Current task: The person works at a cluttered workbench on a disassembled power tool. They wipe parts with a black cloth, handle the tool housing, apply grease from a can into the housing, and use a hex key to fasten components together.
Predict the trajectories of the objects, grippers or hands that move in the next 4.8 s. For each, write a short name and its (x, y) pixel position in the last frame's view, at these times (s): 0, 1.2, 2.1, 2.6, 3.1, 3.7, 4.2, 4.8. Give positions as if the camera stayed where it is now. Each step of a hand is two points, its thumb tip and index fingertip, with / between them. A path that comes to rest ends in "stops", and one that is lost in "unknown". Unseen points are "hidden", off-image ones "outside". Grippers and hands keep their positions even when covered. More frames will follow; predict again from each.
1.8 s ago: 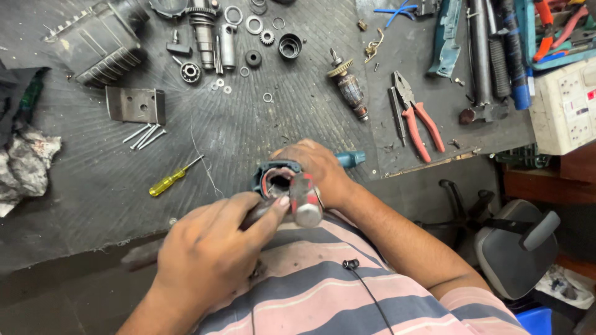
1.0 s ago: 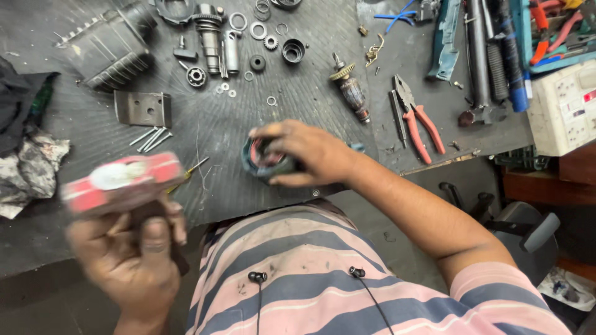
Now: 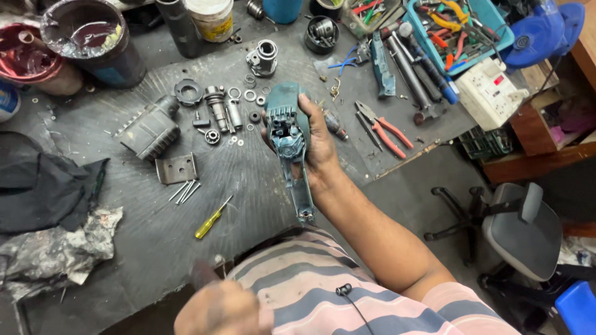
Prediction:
red-headed hammer: (207, 277) outside (255, 242) (258, 247) (261, 223) (171, 243) (166, 231) (166, 231)
teal motor housing with handle: (289, 138) (282, 186) (310, 194) (297, 185) (294, 181) (323, 148) (311, 157) (309, 184)
left hand: (263, 277)/(258, 286) (212, 329)/(186, 330) (252, 248)/(240, 239) (245, 264)/(243, 256) (251, 245)/(248, 232) (161, 253)/(153, 240) (256, 214)/(242, 201) (284, 170)/(272, 154)
right hand: (304, 91)/(275, 98) (298, 144)/(271, 151) (327, 156)/(303, 159) (313, 146)/(287, 154) (306, 145)/(294, 147) (338, 117)/(322, 119) (314, 183)/(312, 151) (313, 201)/(297, 168)

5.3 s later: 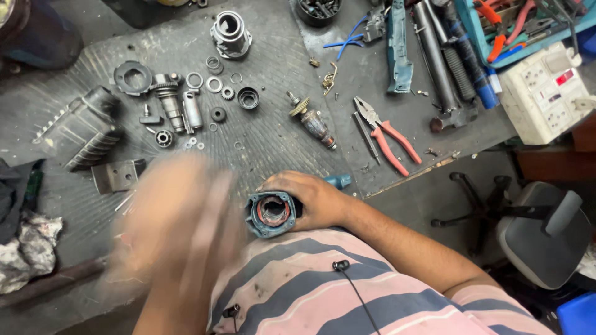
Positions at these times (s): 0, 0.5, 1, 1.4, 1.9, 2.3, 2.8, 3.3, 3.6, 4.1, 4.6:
teal motor housing with handle: (277, 210) (278, 209) (280, 208) (281, 206) (287, 205) (288, 205) (290, 205) (286, 208) (285, 205) (286, 206) (304, 143)
motor armature with fan: (312, 121) (315, 124) (261, 146) (220, 210) (254, 211) (260, 218) (271, 220) (274, 214) (274, 210) (276, 212) (220, 214)
left hand: (244, 174)/(228, 144) (304, 115)/(299, 102) (238, 149)/(229, 147) (196, 208)/(180, 208) (251, 225)/(245, 226) (274, 246)/(238, 227) (278, 245)/(261, 201) (262, 234)/(269, 203) (279, 223)/(263, 214) (272, 218)/(270, 211) (159, 212)/(163, 205)
right hand: (280, 230)/(264, 191) (282, 230)/(266, 191) (283, 228)/(272, 191) (278, 230)/(268, 189) (280, 228)/(267, 186) (278, 231)/(266, 187) (280, 232)/(266, 188) (278, 229)/(266, 188) (277, 231)/(265, 190) (277, 231)/(265, 187) (297, 167)/(293, 119)

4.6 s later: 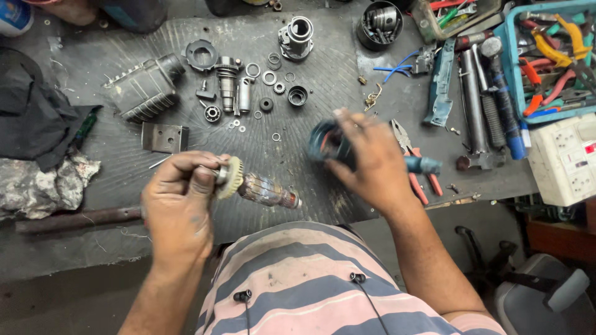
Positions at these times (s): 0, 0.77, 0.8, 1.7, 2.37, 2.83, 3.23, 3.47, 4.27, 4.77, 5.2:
teal motor housing with handle: (337, 149) (371, 120) stops
motor armature with fan: (255, 187) (293, 197) (293, 195) (290, 168) stops
metal bearing puller: hidden hidden hidden hidden hidden hidden hidden hidden (289, 218) (293, 216) (298, 201)
left hand: (208, 167)/(211, 164) (266, 203)/(247, 166) (265, 201)/(243, 164) (261, 212)/(267, 199) (329, 178)/(326, 171) (311, 269)/(304, 255) (313, 265)/(315, 252) (306, 248)/(309, 237) (250, 257)/(266, 229) (240, 240)/(268, 227) (230, 223)/(276, 208)
right hand: (330, 166)/(340, 120) (293, 210)/(286, 182) (293, 209)/(286, 182) (336, 231)/(344, 214) outside outside outside outside (299, 230)/(299, 211) (303, 226)/(301, 210) (311, 212)/(306, 195)

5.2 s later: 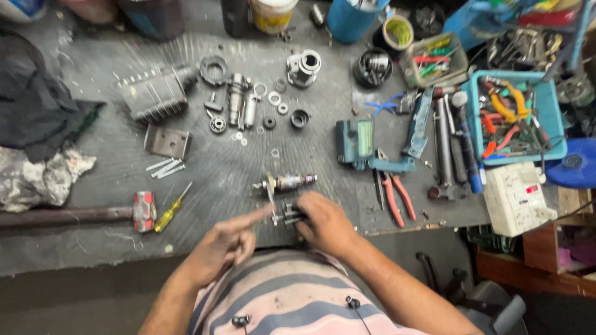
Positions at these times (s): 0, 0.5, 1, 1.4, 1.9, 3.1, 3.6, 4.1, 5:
motor armature with fan: (287, 182) (287, 182) (287, 182) (287, 182) (287, 182) (287, 182) (287, 182) (287, 182) (274, 191)
metal bearing puller: (291, 215) (273, 217) (265, 215) (262, 212) (263, 209) (260, 209) (261, 207) (256, 210) (241, 193)
left hand: (231, 229)/(272, 219) (227, 223)/(258, 221) (217, 216)/(247, 219) (187, 197)/(241, 216) (180, 194)/(243, 213) (185, 197)/(240, 210) (194, 188)/(240, 206) (227, 212)/(232, 192) (246, 194)/(236, 179)
right hand: (301, 226)/(300, 210) (284, 226)/(280, 207) (268, 225)/(267, 204) (269, 223)/(263, 201) (269, 219)/(266, 197) (268, 220)/(263, 199) (267, 219)/(263, 197) (261, 222)/(255, 201) (266, 204)/(268, 175)

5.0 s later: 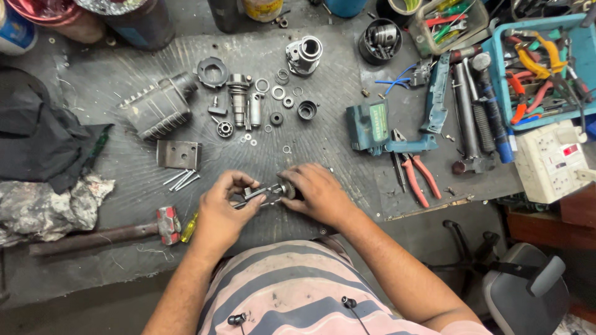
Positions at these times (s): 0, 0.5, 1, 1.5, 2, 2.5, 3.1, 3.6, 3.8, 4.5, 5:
motor armature with fan: (291, 189) (309, 200) (312, 208) (311, 202) (319, 204) (320, 196) (316, 203) (320, 200) stops
metal bearing puller: (258, 196) (282, 199) (298, 206) (281, 206) (286, 208) (295, 194) (294, 203) (295, 202) (296, 201) (288, 204) (290, 204)
left hand: (262, 197)/(251, 183) (288, 200)/(277, 187) (303, 209)/(289, 188) (275, 236)/(257, 230) (263, 250)/(252, 248) (277, 248)/(269, 203) (282, 206)/(287, 195) (278, 212)/(288, 201) (279, 211)/(290, 200) (265, 216)/(261, 209) (269, 234)/(242, 170)
right hand: (284, 203)/(282, 174) (298, 212)/(295, 188) (304, 219)/(304, 191) (303, 215)/(301, 190) (309, 214)/(301, 195) (309, 208)/(302, 187) (306, 215)/(296, 193) (308, 212)/(299, 189) stops

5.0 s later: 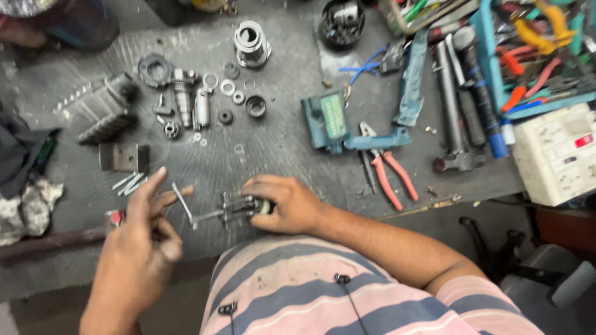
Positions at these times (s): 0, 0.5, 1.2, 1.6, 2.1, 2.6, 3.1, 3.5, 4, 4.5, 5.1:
motor armature with fan: (265, 207) (263, 208) (263, 209) (263, 205) (250, 201) hidden hidden hidden hidden hidden (131, 171)
metal bearing puller: (232, 208) (230, 210) (230, 212) (230, 205) (223, 194) (216, 206) (240, 246) (244, 262) (254, 262) (255, 209) (226, 208)
left hand: (193, 244)/(160, 175) (179, 242)/(162, 182) (193, 243)/(190, 218) (208, 224)/(196, 219) (250, 214)/(232, 176) (247, 187)/(231, 203) (272, 236)/(260, 231) (271, 251)/(252, 251) (273, 251)/(264, 243) (255, 205)/(252, 196) (214, 188)/(211, 189)
right hand: (256, 217)/(244, 193) (254, 217)/(243, 195) (253, 219)/(243, 195) (254, 214)/(248, 188) (237, 211)/(233, 187) (262, 214)/(249, 197) (259, 249)/(243, 240) (271, 264)/(255, 251) (282, 263)/(272, 255) (261, 223)/(267, 199) (224, 205)/(232, 193)

